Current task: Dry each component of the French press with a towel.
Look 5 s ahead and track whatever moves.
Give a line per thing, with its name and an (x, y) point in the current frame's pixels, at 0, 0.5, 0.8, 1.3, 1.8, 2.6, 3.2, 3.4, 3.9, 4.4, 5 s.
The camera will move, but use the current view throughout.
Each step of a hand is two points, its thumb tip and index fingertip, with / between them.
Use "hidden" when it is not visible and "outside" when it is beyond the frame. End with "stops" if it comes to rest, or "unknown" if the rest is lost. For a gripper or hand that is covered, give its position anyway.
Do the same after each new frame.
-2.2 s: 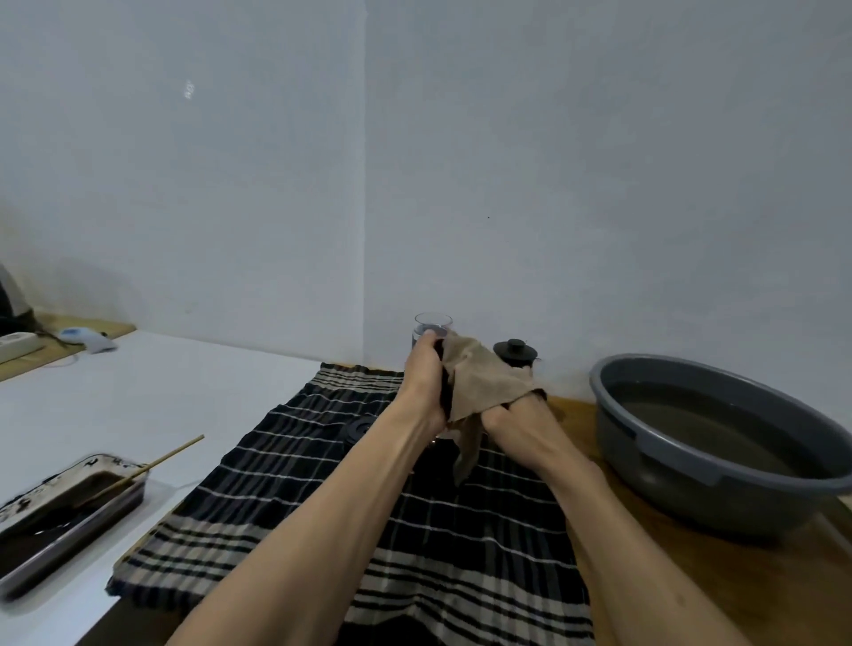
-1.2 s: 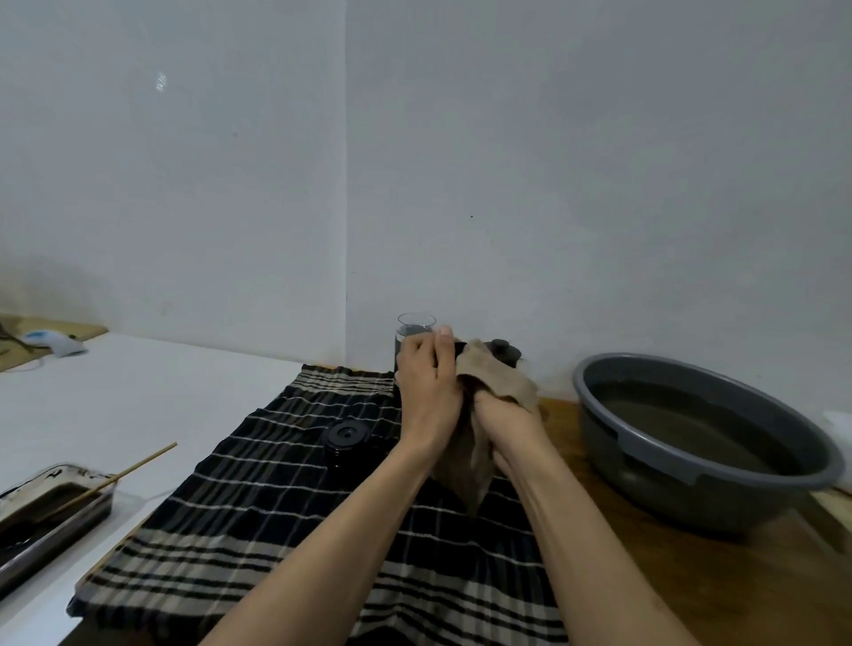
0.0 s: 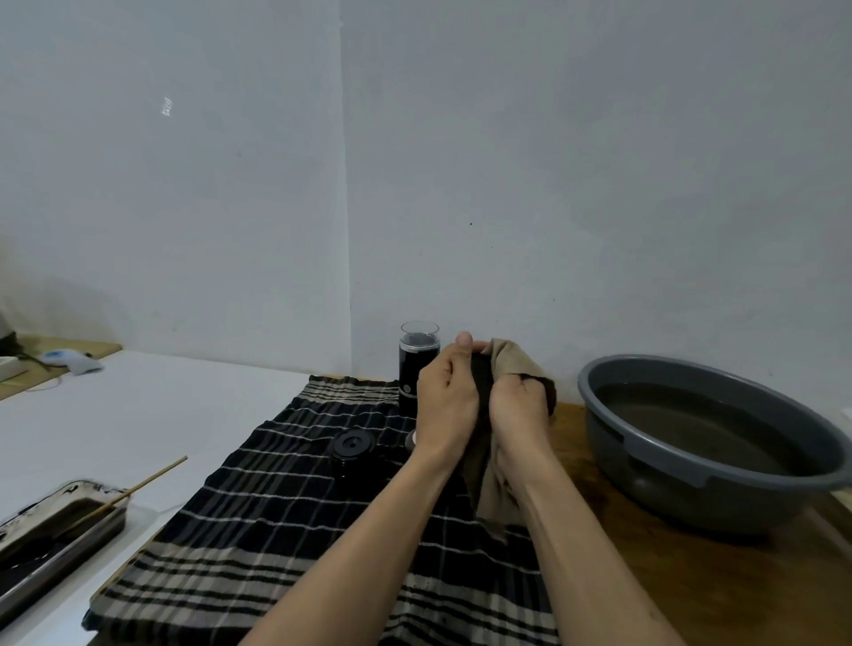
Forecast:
tan towel: (503, 393) (490, 363) (475, 382) (471, 394) (486, 408) (580, 342) (577, 358) (548, 387) (455, 422) (463, 396) (489, 420)
flat round black lid: (481, 373) (450, 363) (433, 358) (436, 379) (444, 388) (481, 448) (508, 489) stops
smoky cup with white base: (413, 446) (413, 446) (413, 446) (413, 446) (413, 446) (413, 446) (438, 470) (429, 453) (435, 374) (462, 352) (465, 380)
left hand: (466, 333)/(494, 351) (464, 307)/(476, 341) (441, 333)/(463, 350) (449, 354)/(484, 365) (443, 351)/(464, 361) (542, 491)/(517, 456) (488, 460)/(456, 412) (460, 442)/(442, 410) (441, 336)/(450, 365) (446, 320)/(468, 335) (450, 339)/(471, 356)
right hand: (504, 348)/(477, 358) (469, 354)/(450, 381) (457, 383)/(442, 399) (468, 389)/(451, 392) (508, 366)/(481, 385) (623, 282)/(583, 280) (646, 314)/(594, 301) (599, 336)/(551, 334) (426, 438)/(432, 440) (451, 362)/(453, 349) (453, 385)/(448, 397)

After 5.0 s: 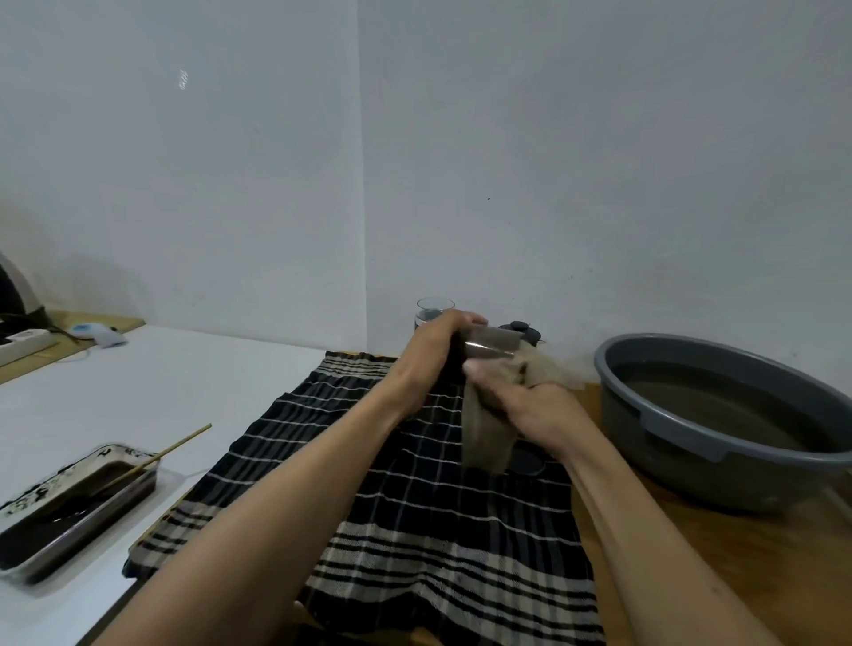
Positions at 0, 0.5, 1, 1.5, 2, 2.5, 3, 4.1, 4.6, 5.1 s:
tan towel: (506, 393) (507, 375) (485, 386) (513, 372) (530, 363) (523, 348) (541, 354) (500, 401) (539, 419) (537, 390)
smoky cup with white base: (487, 346) (470, 348) (456, 360) (421, 327) (493, 343) (498, 332) (506, 343) (461, 346) (496, 336) (495, 338)
left hand: (468, 312)/(488, 330) (453, 309)/(473, 335) (477, 336)/(482, 361) (431, 298)/(431, 317) (497, 315)/(497, 322) (496, 297)/(521, 350) (487, 307)/(505, 355) (483, 317)/(468, 335) (474, 285)/(496, 297) (510, 340)/(491, 310)
right hand: (471, 357)/(466, 370) (456, 350)/(471, 391) (485, 324)/(452, 352) (528, 352)/(533, 366) (499, 315)/(493, 326) (527, 319)/(516, 324) (561, 319)/(539, 329) (490, 348)/(482, 365) (521, 359)/(503, 374) (537, 346)/(530, 350)

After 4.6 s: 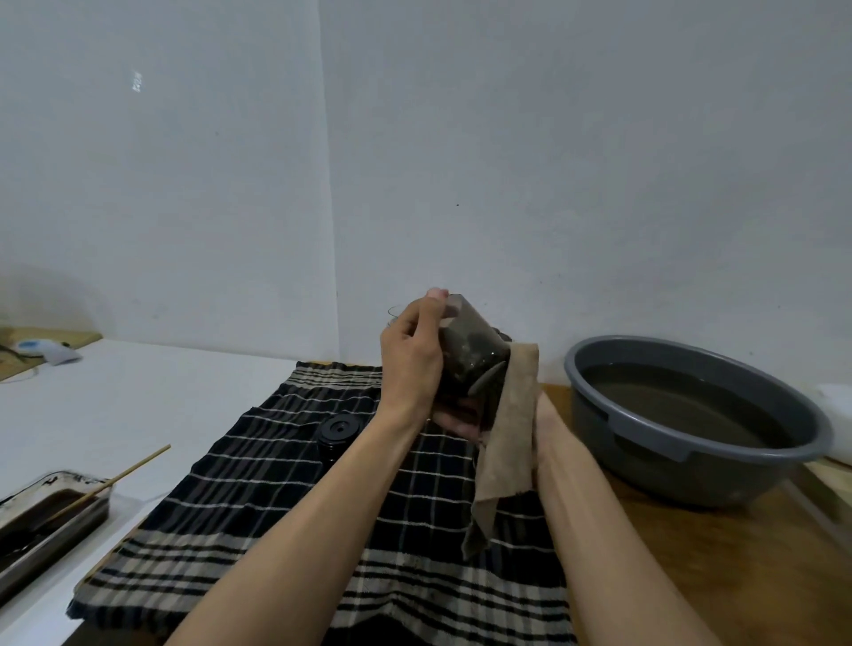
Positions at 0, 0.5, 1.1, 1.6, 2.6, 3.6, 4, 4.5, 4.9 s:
tan towel: (510, 426) (508, 396) (524, 364) (510, 343) (478, 266) (467, 287) (456, 313) (475, 307) (481, 320)
smoky cup with white base: (466, 344) (465, 346) (432, 438) stops
black cylindrical coffee maker body with clear top: (390, 348) (390, 348) (390, 348) (390, 348) (394, 312) (342, 250) (394, 258) (409, 293) (399, 307)
left hand: (441, 292)/(465, 304) (479, 348)/(460, 317) (450, 473)/(421, 420) (465, 423)/(409, 364) (426, 371)/(411, 354) (349, 246)/(379, 315) (399, 264)/(395, 267) (396, 281)/(412, 312) (402, 287)/(411, 315)
right hand: (492, 366)/(474, 382) (508, 352)/(500, 357) (520, 307)/(497, 337) (525, 298)/(504, 321) (474, 246)/(467, 241) (429, 316)/(438, 293) (448, 282)/(455, 273) (440, 320)/(446, 309) (445, 331)/(450, 328)

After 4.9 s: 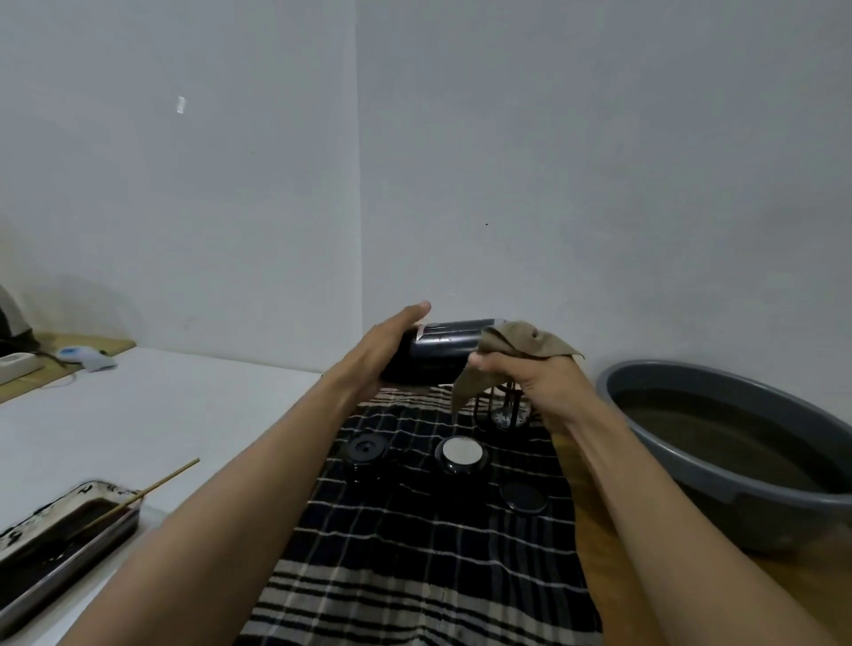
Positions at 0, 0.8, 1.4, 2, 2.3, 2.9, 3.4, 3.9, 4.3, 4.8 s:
tan towel: (513, 349) (505, 333) (437, 297) (468, 359) (429, 336) (515, 313) (386, 352) (471, 314) (411, 372) (444, 284)
black cylindrical coffee maker body with clear top: (446, 352) (439, 360) (417, 374) (387, 335) (387, 363) (385, 355) (376, 356) (394, 372) (377, 356) (405, 374)
left hand: (432, 312)/(439, 339) (449, 401)/(445, 385) (404, 315)/(447, 325) (374, 310)/(414, 328) (377, 320)/(430, 350) (372, 315)/(406, 340) (357, 302)/(401, 333) (383, 329)/(418, 352) (360, 299)/(412, 338) (392, 321)/(432, 350)
right hand: (475, 359)/(480, 356) (504, 293)/(485, 305) (411, 304)/(390, 309) (540, 268)/(493, 275) (407, 265)/(394, 290) (546, 229)/(518, 231) (396, 362)/(367, 343) (483, 249)/(455, 243) (425, 359)/(396, 386) (427, 281)/(410, 286)

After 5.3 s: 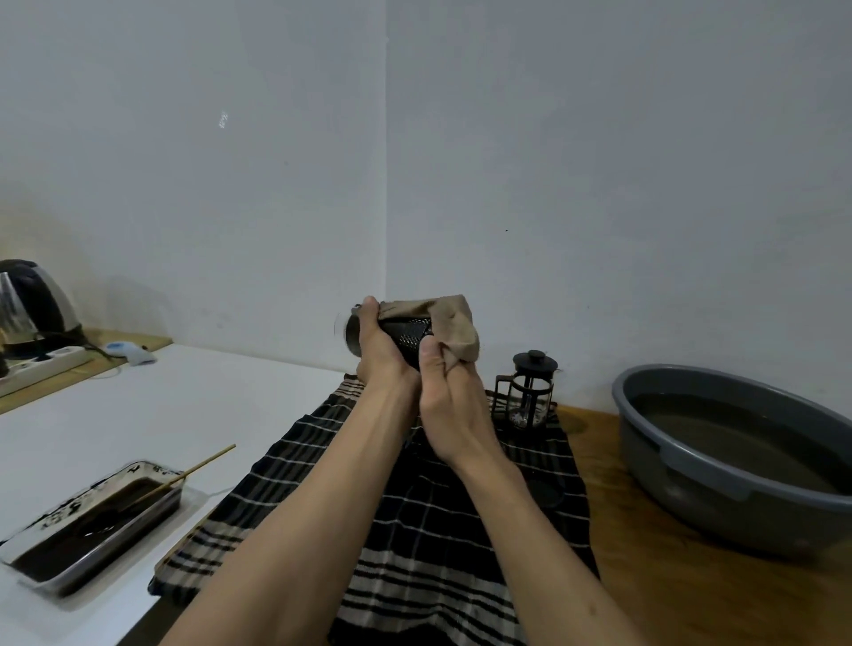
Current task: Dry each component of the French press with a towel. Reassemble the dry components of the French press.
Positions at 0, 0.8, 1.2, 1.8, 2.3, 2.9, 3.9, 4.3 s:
tan towel: (446, 322) (475, 345) (433, 434) (568, 388) (636, 536) (620, 533) stops
black cylindrical coffee maker body with clear top: (393, 333) (378, 321) (387, 309) (409, 311) (431, 332) (335, 328) (325, 334) (354, 320)
black round screw-on filter head: (394, 446) (394, 446) (394, 446) (394, 446) (393, 448) (391, 450) (382, 381) (407, 368)
left hand: (381, 294)/(399, 317) (380, 285)/(372, 312) (402, 287)/(368, 281) (423, 285)/(392, 286) (441, 304)/(412, 309) (343, 298)/(316, 307) (326, 300)/(309, 319) (359, 283)/(337, 303)
right hand: (428, 337)/(416, 328) (446, 324)/(433, 341) (450, 331)/(419, 353) (565, 363)/(564, 360) (615, 528)/(645, 506) (401, 460)/(425, 410) (371, 405)/(395, 363) (391, 382)/(427, 348)

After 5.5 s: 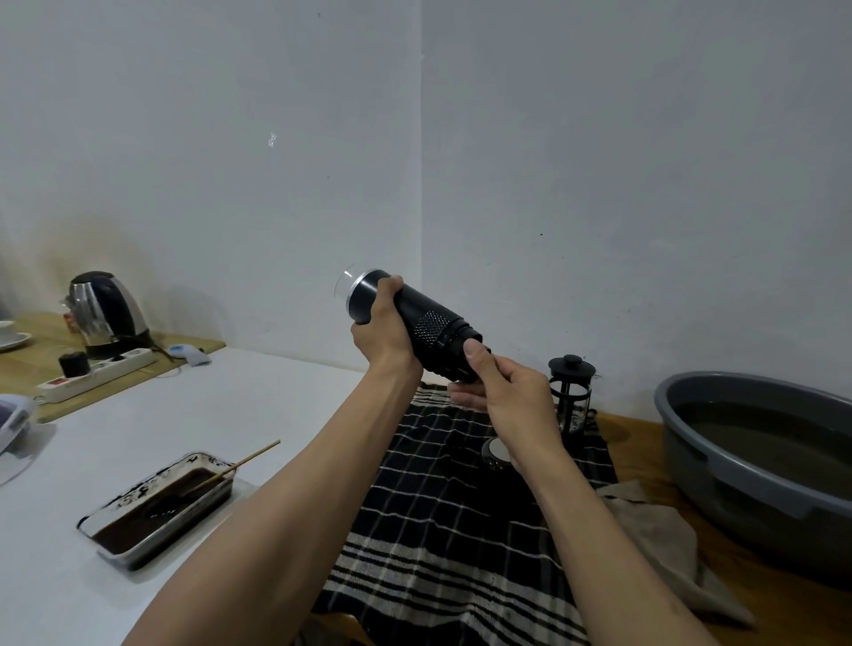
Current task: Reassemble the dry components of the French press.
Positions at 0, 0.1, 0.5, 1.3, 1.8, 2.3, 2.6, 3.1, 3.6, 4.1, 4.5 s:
black cylindrical coffee maker body with clear top: (403, 320) (402, 324) (397, 316) (398, 315) (396, 329) (400, 323) (401, 320) (396, 324) (405, 328) (407, 342) (409, 344)
black round screw-on filter head: (465, 354) (464, 357) (456, 348) (451, 365) (453, 360) (452, 357) (455, 356) (448, 363) (459, 370) (467, 374) (467, 371)
left hand: (405, 284)/(395, 306) (402, 287)/(391, 310) (400, 279)/(395, 302) (397, 282)/(393, 295) (398, 289)/(387, 314) (402, 289)/(394, 310) (403, 287)/(398, 307) (401, 287)/(384, 312) (410, 292)/(399, 313) (409, 304)/(396, 328) (408, 309)/(399, 332)
right hand: (470, 343)/(460, 354) (465, 346)/(462, 344) (449, 370)/(476, 326) (475, 347)/(446, 386) (450, 375)/(468, 343) (446, 378)/(468, 344) (451, 383)/(470, 346) (450, 381)/(469, 353) (496, 348)/(474, 373) (505, 342)/(472, 423) (488, 359)/(477, 402)

